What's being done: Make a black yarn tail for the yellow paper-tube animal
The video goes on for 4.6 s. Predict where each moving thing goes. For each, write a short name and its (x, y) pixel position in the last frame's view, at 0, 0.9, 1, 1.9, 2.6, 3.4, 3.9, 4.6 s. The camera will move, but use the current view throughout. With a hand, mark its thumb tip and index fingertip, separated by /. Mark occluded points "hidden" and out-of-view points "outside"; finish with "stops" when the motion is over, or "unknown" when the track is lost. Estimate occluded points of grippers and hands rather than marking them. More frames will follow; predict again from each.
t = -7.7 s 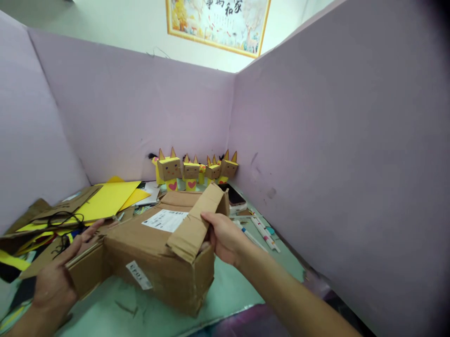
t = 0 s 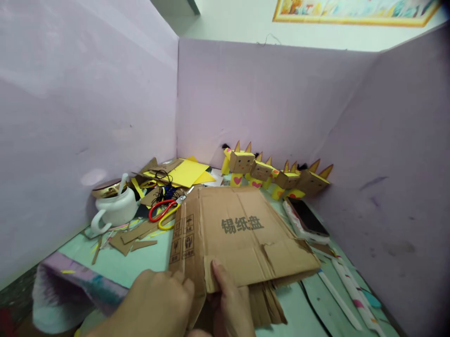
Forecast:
brown cardboard box: (236, 242) (236, 244) (236, 245) (257, 247) (261, 252) (260, 249) (268, 248) (278, 261)
left hand: (191, 313)/(190, 297) (191, 288)/(189, 308) (191, 288)/(188, 309) (179, 278)/(188, 253) (171, 291)/(190, 257) (182, 279)/(192, 257) (185, 273)/(202, 240) (192, 255)/(185, 268)
right hand: (218, 256)/(222, 245) (219, 258)/(225, 247) (218, 258)/(224, 248) (204, 281)/(198, 265) (205, 284)/(218, 262) (210, 288)/(217, 265) (208, 282)/(214, 261) (209, 282)/(218, 262)

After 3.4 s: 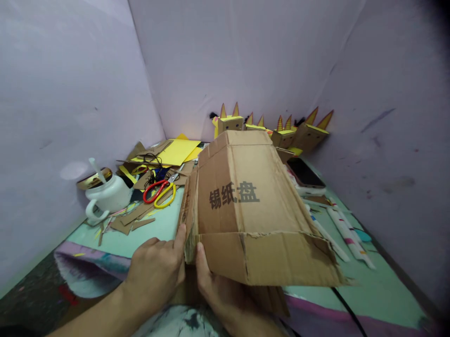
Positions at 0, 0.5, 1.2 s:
brown cardboard box: (247, 211) (253, 208) (263, 218)
left hand: (171, 248)/(182, 228) (171, 243)/(187, 212) (179, 226)/(175, 238)

